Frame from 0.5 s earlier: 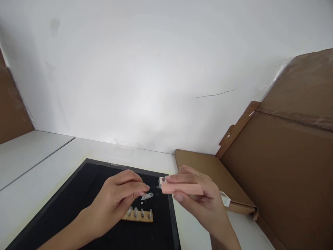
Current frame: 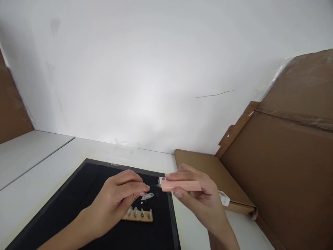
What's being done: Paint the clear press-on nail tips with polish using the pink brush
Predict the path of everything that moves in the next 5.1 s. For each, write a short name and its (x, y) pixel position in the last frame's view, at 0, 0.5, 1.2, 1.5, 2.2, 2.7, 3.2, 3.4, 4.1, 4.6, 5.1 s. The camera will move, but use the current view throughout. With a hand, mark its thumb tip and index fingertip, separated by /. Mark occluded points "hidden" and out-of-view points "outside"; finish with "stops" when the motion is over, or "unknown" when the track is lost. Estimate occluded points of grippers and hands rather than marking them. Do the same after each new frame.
pink polish brush: (179, 186) (175, 189) (180, 199) (183, 197) (182, 198) (175, 196) (180, 198) (183, 198) (180, 201) (185, 202) (179, 201)
clear press-on nail tip: (148, 197) (145, 181) (148, 186) (148, 187) (147, 187) (148, 189) (150, 198) (151, 199) (148, 190) (147, 192) (146, 196)
left hand: (139, 187)/(152, 191) (145, 182)/(144, 190) (147, 188)/(149, 196) (146, 188)/(149, 196) (148, 189)/(147, 198) (147, 189)/(148, 197) (150, 195)/(152, 205) (151, 196)/(152, 206) (148, 192)/(147, 202) stops
right hand: (169, 186)/(164, 181) (164, 189)/(161, 174) (167, 194)/(161, 188) (170, 191)/(166, 195) (170, 190)/(167, 194) (167, 188)/(164, 194) (168, 193)/(163, 193) (169, 189)/(170, 202) (169, 194)/(165, 198) (171, 191)/(169, 202) (170, 191)/(172, 206)

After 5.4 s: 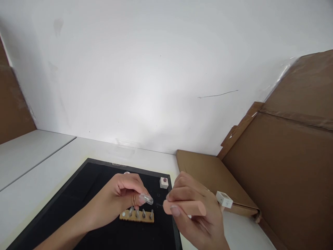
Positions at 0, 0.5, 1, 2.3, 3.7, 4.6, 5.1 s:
pink polish brush: (182, 208) (182, 209) (184, 210) (182, 212) (174, 212) (191, 193) (177, 207)
clear press-on nail tip: (147, 199) (147, 196) (149, 195) (148, 195) (149, 194) (144, 182) (142, 186)
left hand: (149, 197)/(151, 205) (149, 196)/(150, 204) (150, 196)/(150, 203) (151, 199)/(145, 210) (151, 200)/(145, 209) (146, 183)/(149, 192) (143, 189)/(139, 202)
right hand: (171, 195)/(173, 212) (169, 200)/(168, 208) (170, 195)/(171, 208) (165, 199)/(164, 205) (162, 199)/(165, 210) (185, 195)/(173, 187) unknown

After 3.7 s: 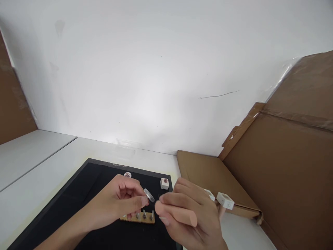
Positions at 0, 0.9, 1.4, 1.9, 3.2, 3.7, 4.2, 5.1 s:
pink polish brush: (174, 213) (191, 195) (177, 208) (162, 221) (164, 218) (169, 219) (174, 221) (182, 222)
clear press-on nail tip: (149, 195) (144, 183) (142, 186) (143, 188) (144, 185) (143, 185) (144, 186) (148, 190)
left hand: (151, 201)/(145, 210) (147, 184)/(149, 192) (144, 190)/(139, 203) (143, 190)/(135, 205) (144, 187)/(140, 201) (143, 187)/(139, 200) (144, 187)/(140, 201) (146, 190)/(152, 197)
right hand: (162, 200)/(165, 211) (185, 197)/(173, 188) unknown

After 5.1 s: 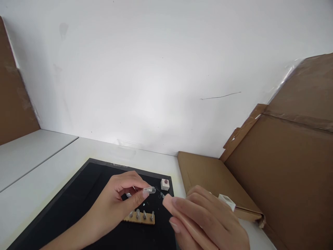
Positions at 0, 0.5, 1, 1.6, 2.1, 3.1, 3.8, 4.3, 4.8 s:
pink polish brush: (185, 222) (170, 224) (170, 211) (173, 210) (176, 215) (175, 216) (176, 204) (173, 205) (172, 206)
clear press-on nail tip: (150, 190) (150, 189) (150, 187) (149, 185) (150, 185) (147, 190) (145, 189) (142, 190) (141, 190)
left hand: (148, 190)/(154, 197) (146, 187)/(154, 190) (142, 183)/(150, 186) (142, 181)/(148, 185) (142, 182)/(148, 187) (144, 185)/(148, 188) (145, 186)/(148, 188) (146, 188)/(149, 189) (148, 189)/(147, 192)
right hand: (178, 204)/(169, 200) (163, 210)/(154, 211) (165, 201)/(156, 195) (166, 202)/(157, 201) (170, 199)/(163, 211) (169, 205)/(160, 211) (167, 200)/(160, 193) (162, 202)/(156, 196) (164, 199)/(158, 196)

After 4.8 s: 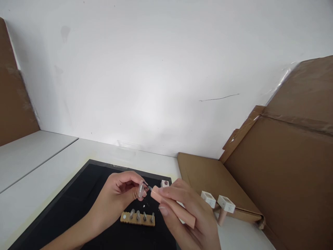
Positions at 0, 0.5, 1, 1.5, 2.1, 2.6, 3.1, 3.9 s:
pink polish brush: (171, 206) (172, 213) (164, 217) (165, 214) (167, 221) (180, 197) (167, 185) (164, 199)
clear press-on nail tip: (140, 190) (141, 188) (141, 188) (141, 188) (141, 187) (140, 183) (135, 185) (125, 204)
left hand: (148, 189)/(147, 192) (150, 187)/(146, 189) (149, 187)/(146, 190) (151, 189)/(148, 191) (151, 191)/(148, 192) (150, 185)/(147, 188) (141, 188)/(137, 189) (125, 206)/(126, 210)
right hand: (163, 199)/(157, 196) (165, 205)/(158, 206) (157, 212)/(150, 212) (158, 205)/(150, 205) (161, 212)/(153, 216) (169, 194)/(163, 180) (166, 186)/(156, 182) (162, 199)/(155, 193)

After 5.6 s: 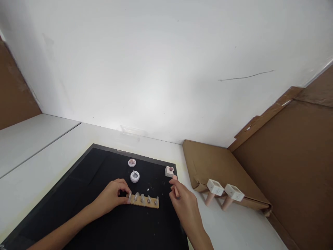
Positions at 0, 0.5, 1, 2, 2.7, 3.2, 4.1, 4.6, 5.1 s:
clear press-on nail tip: (136, 196) (136, 196) (136, 197) (137, 195) (136, 196) (137, 195) (125, 175) (127, 182) (126, 184)
left hand: (129, 200)/(132, 197) (123, 200)/(132, 188) (131, 204)/(142, 185) (133, 197)/(141, 187) (133, 197)/(140, 187) (133, 197)/(140, 185) (124, 176)/(125, 166) (123, 183)/(129, 174) (122, 180)/(128, 166)
right hand: (177, 191)/(168, 183) (176, 192)/(168, 184) (175, 192)/(168, 184) (169, 187)/(169, 181) (167, 186)/(168, 181) (169, 184)/(168, 180) (169, 185)/(164, 180) (165, 186)/(160, 179) (165, 188)/(159, 181)

